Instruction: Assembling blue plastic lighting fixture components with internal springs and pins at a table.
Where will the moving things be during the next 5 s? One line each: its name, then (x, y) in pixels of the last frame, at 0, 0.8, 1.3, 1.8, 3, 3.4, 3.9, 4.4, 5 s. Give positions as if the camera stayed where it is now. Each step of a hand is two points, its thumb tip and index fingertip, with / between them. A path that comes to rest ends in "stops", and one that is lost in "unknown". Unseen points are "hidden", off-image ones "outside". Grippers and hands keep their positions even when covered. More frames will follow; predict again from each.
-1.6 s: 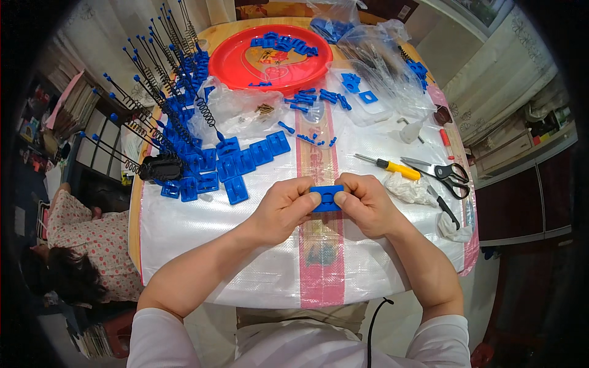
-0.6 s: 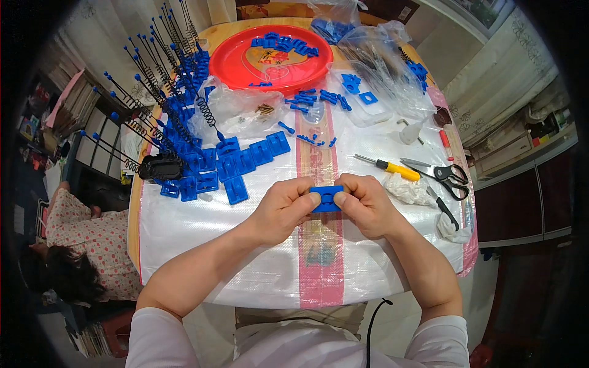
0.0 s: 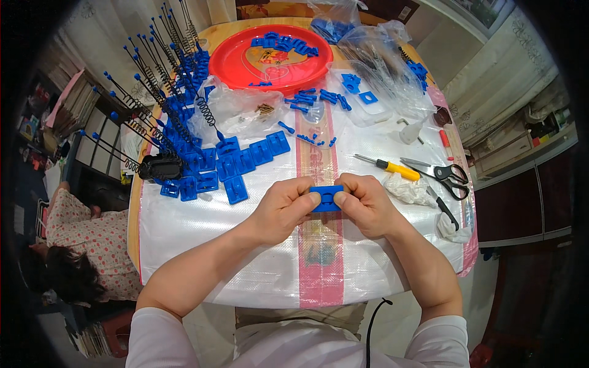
blue rectangular plastic base: (327, 198) (327, 178) (323, 178) (326, 175) (322, 180) (322, 181) (322, 181) (320, 179) (317, 182)
left hand: (319, 194)/(320, 208) (314, 185)/(315, 175) (315, 180)/(320, 155) (314, 177)/(320, 154) (317, 178)/(330, 156) (318, 183)/(329, 157) (319, 184)/(328, 158) (316, 182)/(325, 157) (314, 182)/(324, 158)

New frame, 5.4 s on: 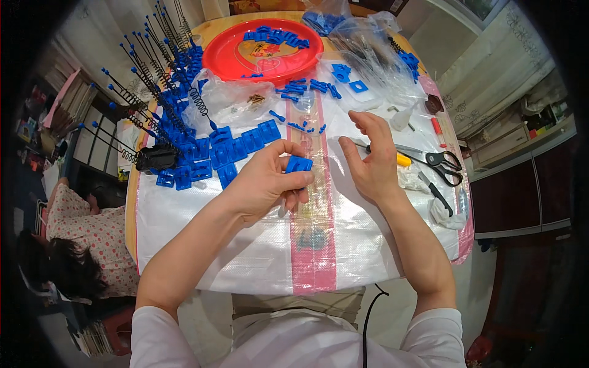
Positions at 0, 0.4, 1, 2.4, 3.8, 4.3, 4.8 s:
blue rectangular plastic base: (298, 167) (294, 162) (304, 179) (293, 164) (302, 186) stops
left hand: (312, 179)/(307, 159) (299, 167)/(301, 145) (304, 189)/(314, 165) (297, 175)/(299, 146) (306, 191)/(313, 173) (307, 192)/(312, 175) (307, 194)/(310, 178)
right hand: (344, 141)/(353, 115) (339, 142)/(347, 115) (322, 127)/(324, 117) (325, 118)/(326, 116) (275, 125)/(264, 116) (274, 69)/(268, 61) (257, 81)/(246, 78)

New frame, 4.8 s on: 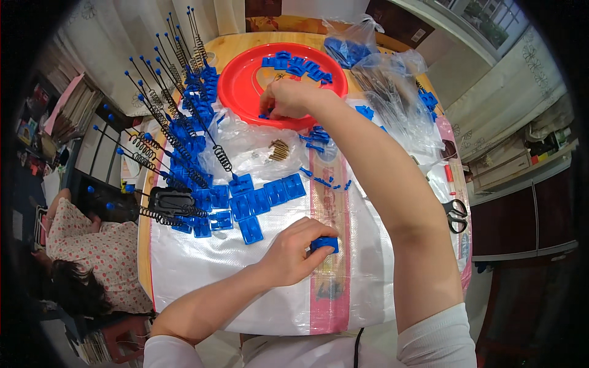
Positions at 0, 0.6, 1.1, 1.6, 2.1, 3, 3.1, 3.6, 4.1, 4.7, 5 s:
small blue plastic caps: hidden (282, 112) (271, 133) (259, 160) stops
small blue plastic caps: hidden hidden (282, 110) (282, 110) (281, 108) (284, 106) (281, 110) (267, 132) (250, 161) stops
right hand: (278, 116)/(266, 111) (288, 109)/(279, 104) (293, 105)/(289, 102) (260, 164)/(254, 154) (287, 111)/(281, 105) (288, 106)/(285, 104) (291, 105)/(288, 101) (255, 157)/(250, 151) (274, 105)/(270, 99) (277, 111)/(272, 109) (276, 109)/(268, 108)

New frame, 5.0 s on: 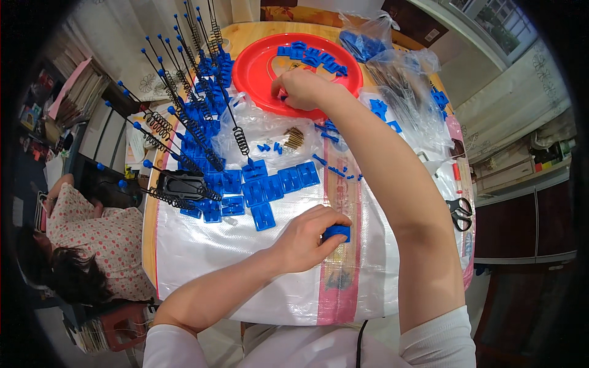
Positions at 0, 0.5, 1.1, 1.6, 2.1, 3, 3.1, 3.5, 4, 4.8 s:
blue rectangular plastic base: (337, 233) (337, 232) (337, 232) (334, 216) (326, 209) (337, 222) (338, 227) (340, 229) (337, 220) (342, 227)
small blue plastic caps: (283, 97) hidden hidden (272, 153) stops
left hand: (342, 238)/(346, 224) (343, 238)/(347, 224) (341, 237)/(348, 222) (335, 219)/(340, 200) (333, 222)/(332, 190) (334, 233)/(340, 205) (337, 237)/(343, 213) (338, 239)/(343, 216) (335, 231)/(342, 206) (337, 229)/(342, 207)
right hand: (289, 98)/(282, 97) (293, 100)/(291, 98) (276, 151)/(271, 145) (359, 142)/(356, 135) (372, 189)/(374, 180) (358, 202)/(360, 194) (356, 198)/(359, 189) (292, 141)/(293, 131) (328, 160)/(330, 152) (338, 146)/(336, 138)

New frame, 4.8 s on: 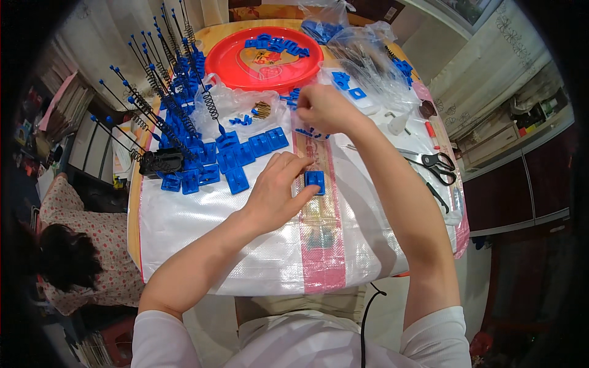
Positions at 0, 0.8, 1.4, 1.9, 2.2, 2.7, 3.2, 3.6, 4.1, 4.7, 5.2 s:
blue plastic connector arm: hidden (343, 120) (253, 124) (255, 126) (257, 120) (256, 128) (242, 129) (252, 123) stops
left hand: (310, 185)/(311, 162) (294, 150)/(284, 120) (297, 164)/(283, 131) (297, 167)/(284, 137) stops
right hand: (304, 112)/(302, 106) (348, 126)/(348, 121) (267, 117)/(265, 112) (271, 120)/(268, 114) (269, 115)/(267, 109) (267, 122)/(264, 116) (255, 121)/(252, 116) (264, 119)/(261, 113) (260, 127)/(261, 122) (239, 125)/(241, 118) (268, 118)/(269, 113)

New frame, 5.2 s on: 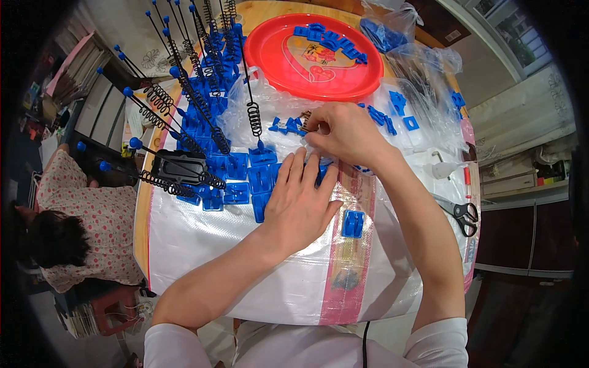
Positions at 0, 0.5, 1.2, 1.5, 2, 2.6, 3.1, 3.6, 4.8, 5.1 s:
blue plastic connector arm: (295, 130) (296, 125) (293, 125) (289, 128) hidden hidden (355, 197) (375, 195) (359, 198) (360, 201)
left hand: (337, 201)/(334, 165) (336, 201)/(334, 165) (337, 201)/(332, 166) (337, 202)/(332, 166) (336, 201)/(332, 165) (331, 199)/(329, 163) (344, 204)/(350, 181) (346, 188)/(351, 183) (351, 199)/(358, 185) (352, 203)/(361, 187)
right hand: (314, 134)/(315, 126) (312, 130)/(314, 122) (308, 128)/(307, 119) (301, 131)/(303, 122) (296, 125)/(292, 120) (293, 124)/(296, 119) (359, 203)/(363, 195) (371, 214)/(375, 202) (369, 219)/(375, 206) (368, 221)/(375, 212)

